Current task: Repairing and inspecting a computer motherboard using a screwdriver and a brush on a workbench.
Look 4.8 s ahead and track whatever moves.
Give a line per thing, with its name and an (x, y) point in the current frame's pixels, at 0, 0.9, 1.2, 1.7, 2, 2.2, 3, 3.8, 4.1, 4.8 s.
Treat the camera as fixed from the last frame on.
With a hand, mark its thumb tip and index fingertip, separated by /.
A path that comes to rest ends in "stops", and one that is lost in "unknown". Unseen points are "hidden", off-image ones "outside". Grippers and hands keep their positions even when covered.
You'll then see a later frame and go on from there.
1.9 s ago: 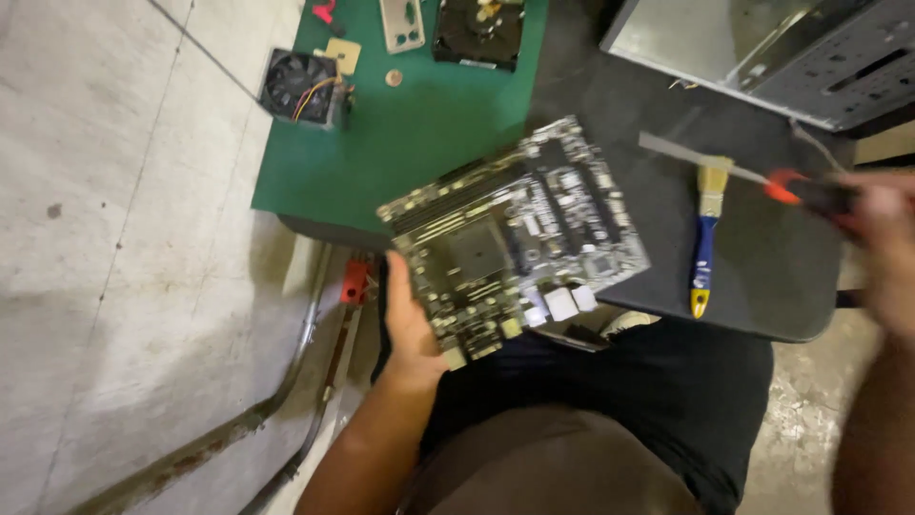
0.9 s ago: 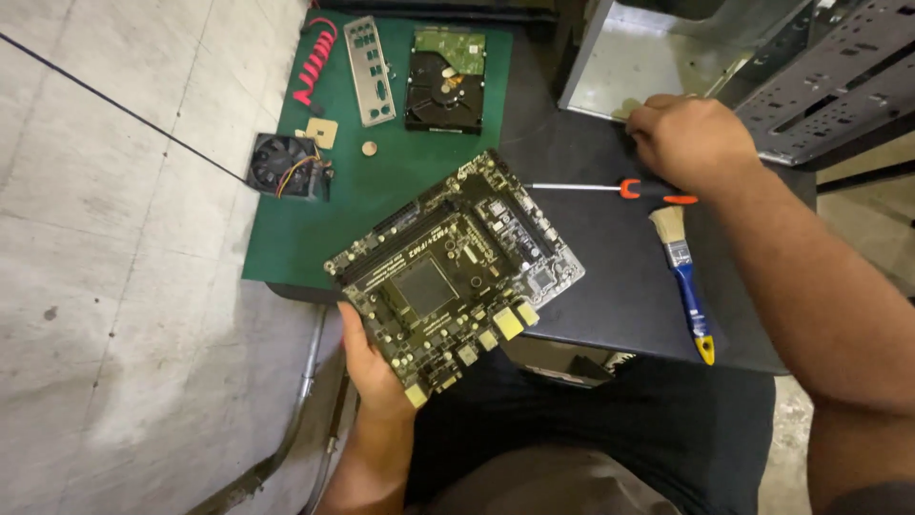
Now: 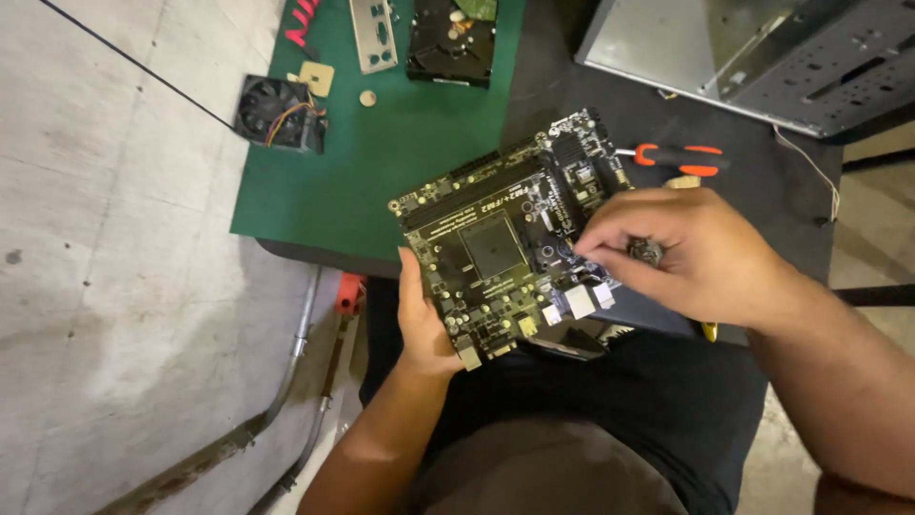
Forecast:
black computer motherboard: (518, 236) (549, 267) (543, 268) (531, 272) (535, 266) (531, 259) (533, 246) (527, 238) (523, 239) (519, 240)
black plastic cooler bracket: hidden (570, 284) (562, 284) (550, 280) (552, 268) (546, 264) (545, 236) (538, 213) (527, 220) (511, 233)
left hand: (405, 249)/(503, 232) (438, 279)/(527, 261) (432, 282)/(523, 261) (430, 284)/(515, 261) (429, 281)/(515, 253) (428, 282)/(508, 254) (447, 300)/(483, 262) (424, 281)/(466, 271) (419, 281)/(456, 281) (420, 286)/(463, 267)
right hand: (591, 260)/(578, 254) (598, 312)/(608, 303) (593, 307)/(605, 301) (617, 298)/(603, 293) (550, 304)/(579, 286) (548, 291)/(575, 281) (555, 249)/(554, 219) (556, 212)/(541, 199) (545, 218)/(530, 200) (525, 242)/(512, 218)

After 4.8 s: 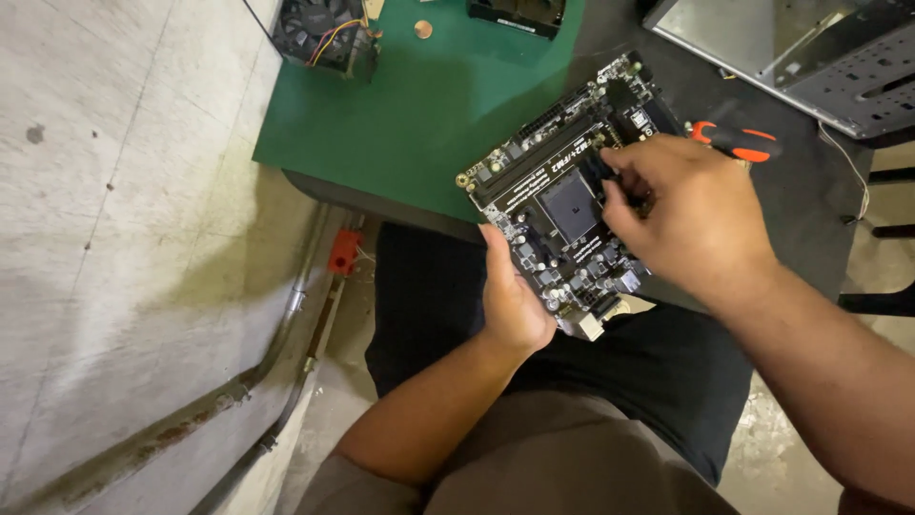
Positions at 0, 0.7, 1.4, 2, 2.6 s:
black computer motherboard: (586, 193) (543, 192) (410, 198) (443, 148) (538, 162)
black plastic cooler bracket: (599, 177) (566, 190) (411, 194) (444, 143) (542, 161)
left hand: (484, 230)/(510, 220) (427, 227)/(506, 190) (303, 255)/(337, 207) (330, 186)/(365, 128) (410, 172)/(469, 144)
right hand: (613, 188)/(604, 161) (649, 136)/(641, 123) (655, 202)/(643, 198) (800, 204)/(781, 201) (739, 184)/(733, 160)

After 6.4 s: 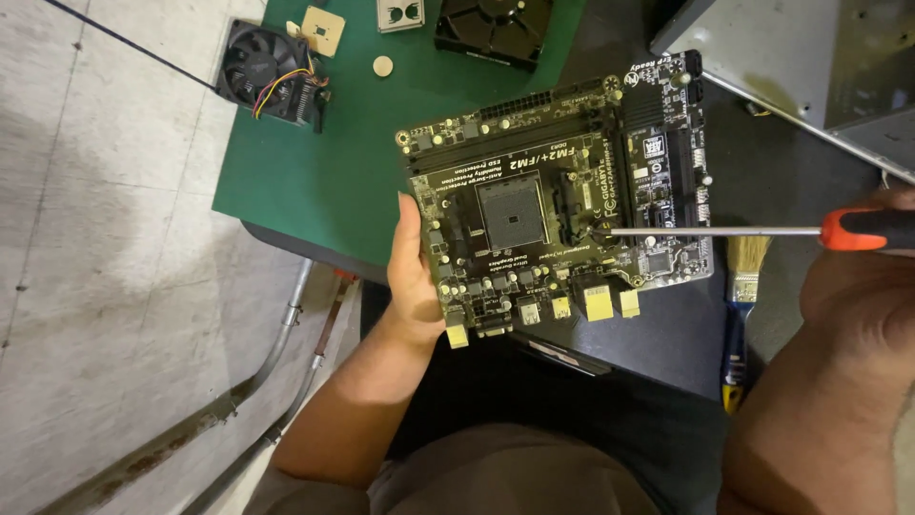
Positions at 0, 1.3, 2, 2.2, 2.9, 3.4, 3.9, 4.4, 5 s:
black computer motherboard: (558, 197) (566, 191) (564, 191) (563, 189) (514, 174) (535, 145) (543, 147) (552, 172) (543, 155)
orange and black screwdriver: hidden (818, 268) (805, 247) (807, 244) outside outside hidden hidden hidden
black plastic cooler bracket: (563, 209) (569, 196) (566, 195) (563, 194) (552, 165) (543, 140) (553, 147) (562, 172) (556, 153)
small metal screw: hidden hidden hidden (581, 241) (714, 167) (708, 188) hidden hidden hidden
left hand: (403, 200)/(486, 196) (416, 186)/(496, 182) (416, 184)/(484, 174) (413, 185)/(484, 177) (368, 193)/(419, 181) (357, 167)/(469, 135) (354, 171)/(449, 128) (461, 333)/(364, 173) (433, 282)/(365, 150)

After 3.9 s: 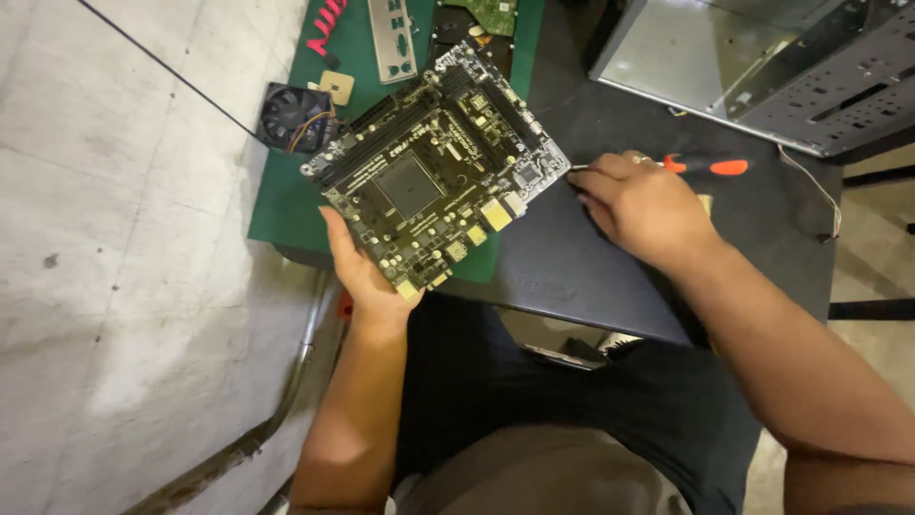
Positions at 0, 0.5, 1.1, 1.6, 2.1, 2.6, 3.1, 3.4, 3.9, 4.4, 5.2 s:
small metal screw: hidden hidden hidden hidden hidden hidden hidden (519, 178) (470, 186) (474, 190) hidden
left hand: (325, 208)/(379, 177) (421, 300)/(334, 215) (391, 265)/(334, 209) (327, 203)/(367, 181) (331, 204)/(407, 183) (330, 201)/(398, 176) (336, 195)/(413, 187) (341, 197)/(402, 182) (325, 205)/(373, 194) (323, 202)/(343, 206) (329, 202)/(386, 182)
right hand: (587, 196)/(579, 184) (606, 140)/(604, 145) (565, 122)/(555, 122) (528, 205)/(521, 193) (532, 210)/(537, 207) (530, 201)/(537, 196) (525, 213)/(530, 206) (513, 174)/(510, 173) (459, 191)/(458, 175) (461, 198)/(461, 188) (438, 176)/(468, 169)

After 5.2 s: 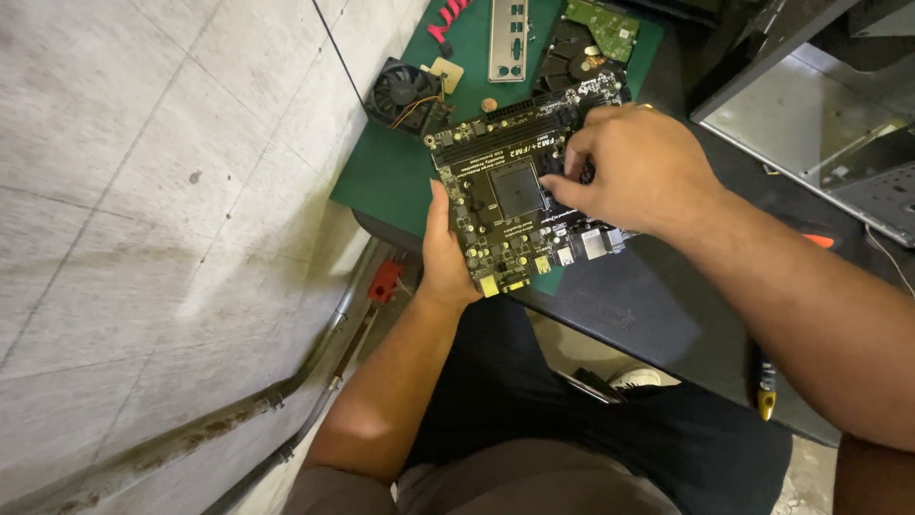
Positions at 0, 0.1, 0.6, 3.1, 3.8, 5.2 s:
black computer motherboard: (540, 183) (540, 185) (536, 180) (586, 232) (590, 236) (595, 239)
orange and black screwdriver: (815, 240) (815, 240) hidden (661, 236) (629, 220) (808, 238)
black plastic cooler bracket: (552, 177) (552, 176) (549, 178) (600, 229) (604, 234) (601, 242)
left hand: (444, 184)/(486, 177) (440, 183)/(490, 175) (437, 181)/(508, 169) (486, 253)/(564, 231) (496, 263)/(560, 237) (490, 252)/(554, 233)
right hand: (552, 183)/(581, 182) (555, 183)/(583, 183) (554, 180)/(588, 191) (629, 258)/(683, 244) (628, 241)/(669, 236) (884, 240)/(847, 218)

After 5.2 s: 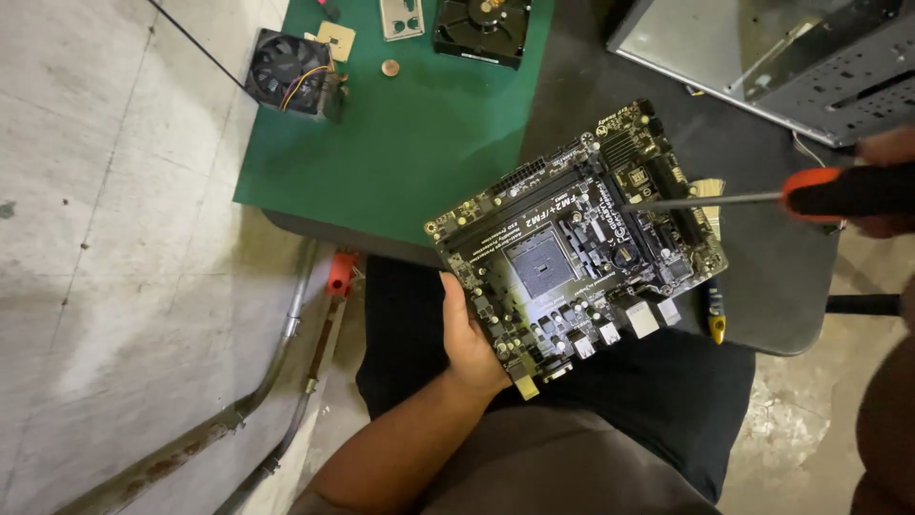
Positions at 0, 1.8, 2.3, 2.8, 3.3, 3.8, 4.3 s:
orange and black screwdriver: (801, 196) (734, 195) (700, 214) (704, 224) (678, 226) (686, 241) (649, 240)
right hand: (878, 189)/(835, 163) (837, 223)/(797, 140) (843, 203)/(796, 175) (852, 213)/(764, 210) (783, 251)/(758, 187) (768, 293)/(747, 220) (603, 260)/(641, 244)

